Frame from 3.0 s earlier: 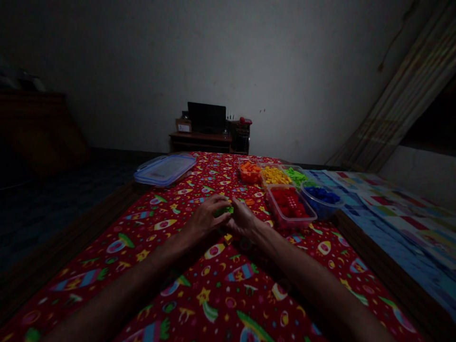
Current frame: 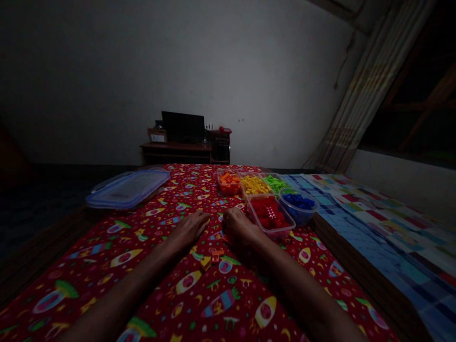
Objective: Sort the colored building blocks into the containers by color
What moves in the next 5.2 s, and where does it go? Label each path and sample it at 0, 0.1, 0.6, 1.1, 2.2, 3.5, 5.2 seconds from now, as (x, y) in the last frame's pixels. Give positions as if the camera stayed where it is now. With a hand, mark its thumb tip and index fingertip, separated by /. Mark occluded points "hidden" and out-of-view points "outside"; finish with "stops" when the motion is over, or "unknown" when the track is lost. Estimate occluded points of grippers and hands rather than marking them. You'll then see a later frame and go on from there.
left hand: (208, 222)/(211, 222) (207, 224)/(210, 222) (206, 263)/(212, 255) (205, 264)/(210, 255) (201, 267)/(206, 264) (201, 223)/(206, 217) (201, 233)/(208, 230)
right hand: (227, 220)/(225, 220) (227, 219)/(225, 221) (224, 245)/(226, 239) (216, 265)/(209, 253) (218, 167)/(222, 167) (239, 179)/(241, 177) unknown

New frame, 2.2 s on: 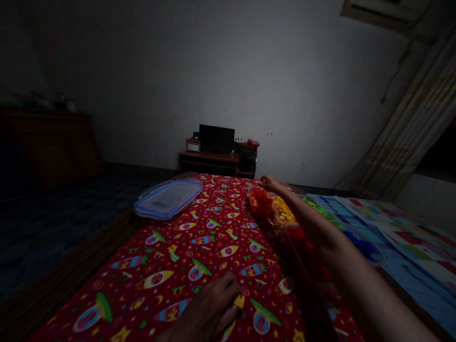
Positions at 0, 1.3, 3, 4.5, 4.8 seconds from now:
left hand: (231, 307)/(237, 305) (235, 250)/(240, 243) (232, 261)/(239, 258) stops
right hand: (253, 185)/(257, 185) (280, 204)/(282, 202) unknown

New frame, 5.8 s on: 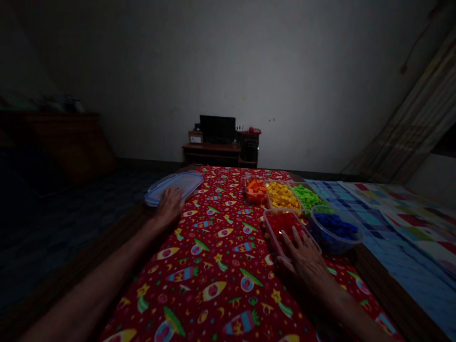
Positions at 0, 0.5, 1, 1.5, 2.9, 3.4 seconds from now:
clear plastic lid: (176, 185) (175, 186) (195, 171) (287, 225) (291, 228) (262, 186)
left hand: (185, 201)/(187, 195) (183, 198)/(183, 196) (190, 184)/(192, 186) (276, 251)/(278, 250) unknown
right hand: (279, 258)/(282, 235) (293, 257)/(287, 235) (302, 251)/(294, 231) (305, 235)/(302, 216) (315, 239)/(303, 222) (280, 184)/(275, 180)

